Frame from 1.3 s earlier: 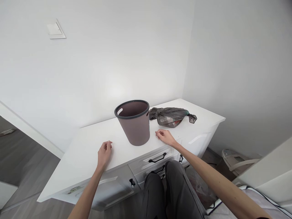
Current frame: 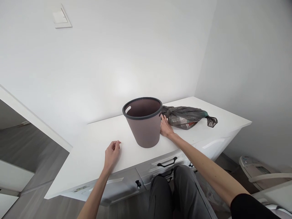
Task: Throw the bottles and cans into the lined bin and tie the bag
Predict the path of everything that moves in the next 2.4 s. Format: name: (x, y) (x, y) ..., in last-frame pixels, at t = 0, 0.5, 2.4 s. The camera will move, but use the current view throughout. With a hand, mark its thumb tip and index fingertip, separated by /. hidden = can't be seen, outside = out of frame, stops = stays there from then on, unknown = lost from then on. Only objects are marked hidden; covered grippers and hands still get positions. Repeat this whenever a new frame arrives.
empty black bin liner: (166, 111) (165, 115) (148, 188)
left hand: (119, 142)/(121, 145) (120, 142)/(122, 145) (110, 136)/(108, 136)
right hand: (159, 127)/(157, 119) (160, 129)/(157, 122) (170, 147)/(167, 143)

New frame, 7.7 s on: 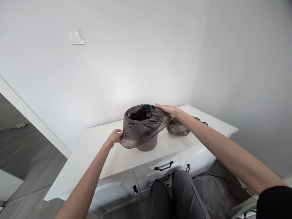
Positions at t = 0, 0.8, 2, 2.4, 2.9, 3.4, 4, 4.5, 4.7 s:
mauve plastic waste bin: (143, 129) (143, 129) (162, 110) (165, 109) stops
empty black bin liner: (142, 123) (143, 123) (162, 104) (165, 104) stops
left hand: (126, 128)/(123, 129) (132, 150)/(124, 136) (124, 151)/(122, 146) stops
right hand: (153, 104)/(152, 112) (162, 131)/(163, 114) (165, 106)/(164, 99) (154, 141)/(152, 134) (155, 142)/(154, 136) stops

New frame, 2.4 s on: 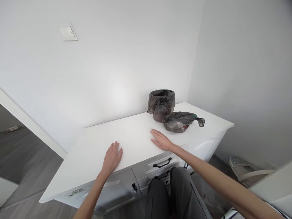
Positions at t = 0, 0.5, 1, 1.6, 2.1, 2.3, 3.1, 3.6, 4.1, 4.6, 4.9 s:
filled black trash bag: (180, 122) (180, 122) (180, 122) (180, 122) (180, 122) (180, 122) (180, 122) (158, 125) (149, 125) (153, 127) (151, 129)
left hand: (121, 149)/(119, 144) (121, 149)/(120, 144) (121, 149)/(120, 144) (121, 149)/(120, 144) (121, 149)/(120, 143) (121, 149)/(120, 144) (121, 149)/(120, 143) (121, 149)/(120, 144) (150, 138)/(154, 130) (148, 129)/(152, 127) (142, 127)/(144, 125)
right hand: (152, 139)/(150, 131) (153, 139)/(152, 133) (153, 139)/(152, 134) (153, 139)/(152, 134) (153, 139)/(152, 134) (153, 139)/(152, 134) (186, 111)/(186, 106) (178, 123)/(174, 124) (164, 139)/(161, 133) (164, 136)/(168, 130) (165, 136)/(165, 128)

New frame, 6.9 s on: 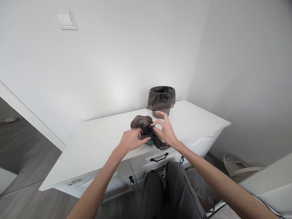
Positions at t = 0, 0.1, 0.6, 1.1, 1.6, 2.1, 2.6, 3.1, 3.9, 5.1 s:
filled black trash bag: (147, 130) (146, 129) (146, 131) (145, 135) (143, 135) (145, 137) (149, 140) (146, 139) (139, 140) (133, 143)
left hand: (149, 137)/(141, 138) (148, 137)/(140, 140) (141, 135)/(138, 138) (136, 138)/(134, 139) (126, 135)/(124, 135) (134, 145)/(133, 146) (135, 141)/(140, 142) (134, 150)/(135, 144) (133, 143)/(131, 138) unknown
right hand: (155, 126)/(152, 127) (155, 127)/(152, 127) (157, 130)/(156, 130) (153, 138)/(154, 140) (162, 134)/(162, 132) (161, 139)/(160, 139) (180, 129)/(176, 129) (157, 157)/(147, 154) (148, 145)/(146, 137) (144, 145)/(139, 137)

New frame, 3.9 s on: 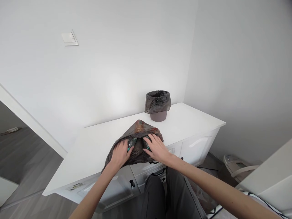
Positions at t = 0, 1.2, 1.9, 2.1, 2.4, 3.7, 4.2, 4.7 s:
filled black trash bag: (137, 143) (132, 146) (131, 146) (131, 146) (132, 148) (133, 146) (132, 149) (133, 150)
clear bottle with green cap: (131, 144) hidden (91, 128) (93, 127) stops
clear bottle with green cap: (147, 144) (147, 144) (147, 144) (147, 144) (147, 144) (74, 132) (85, 134) (86, 133)
right hand: (146, 148)/(143, 139) (142, 147)/(138, 140) (142, 147)/(139, 139) (143, 147)/(140, 137) (147, 151)/(144, 137) (146, 149)/(144, 141) (146, 149)/(143, 141) (143, 151)/(137, 145)

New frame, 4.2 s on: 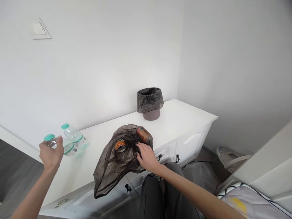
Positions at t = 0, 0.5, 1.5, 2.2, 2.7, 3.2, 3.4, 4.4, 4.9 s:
filled black trash bag: (123, 155) (122, 158) (126, 155) (123, 156) (123, 158) (132, 147) (136, 143) (139, 145) (139, 147)
orange drink can: (120, 145) (120, 145) (121, 140) (60, 165) stops
orange drink can: (144, 134) (144, 134) (144, 134) (144, 134) (144, 134) (146, 133) (146, 132) (119, 132) hidden
left hand: (64, 141)/(52, 145) (78, 145)/(67, 142) (121, 145)/(119, 133) (69, 156)/(54, 165) (77, 162)/(55, 160) (136, 149)/(139, 141) (139, 140)/(146, 130) (129, 144)/(120, 132) unknown
right hand: (139, 153)/(135, 145) (134, 158)/(127, 153) (142, 141)/(139, 131) (139, 160)/(129, 153) (137, 157)/(130, 145) (143, 141)/(140, 136) (149, 134)/(149, 131) (154, 142)/(155, 137) (156, 140)/(157, 137)

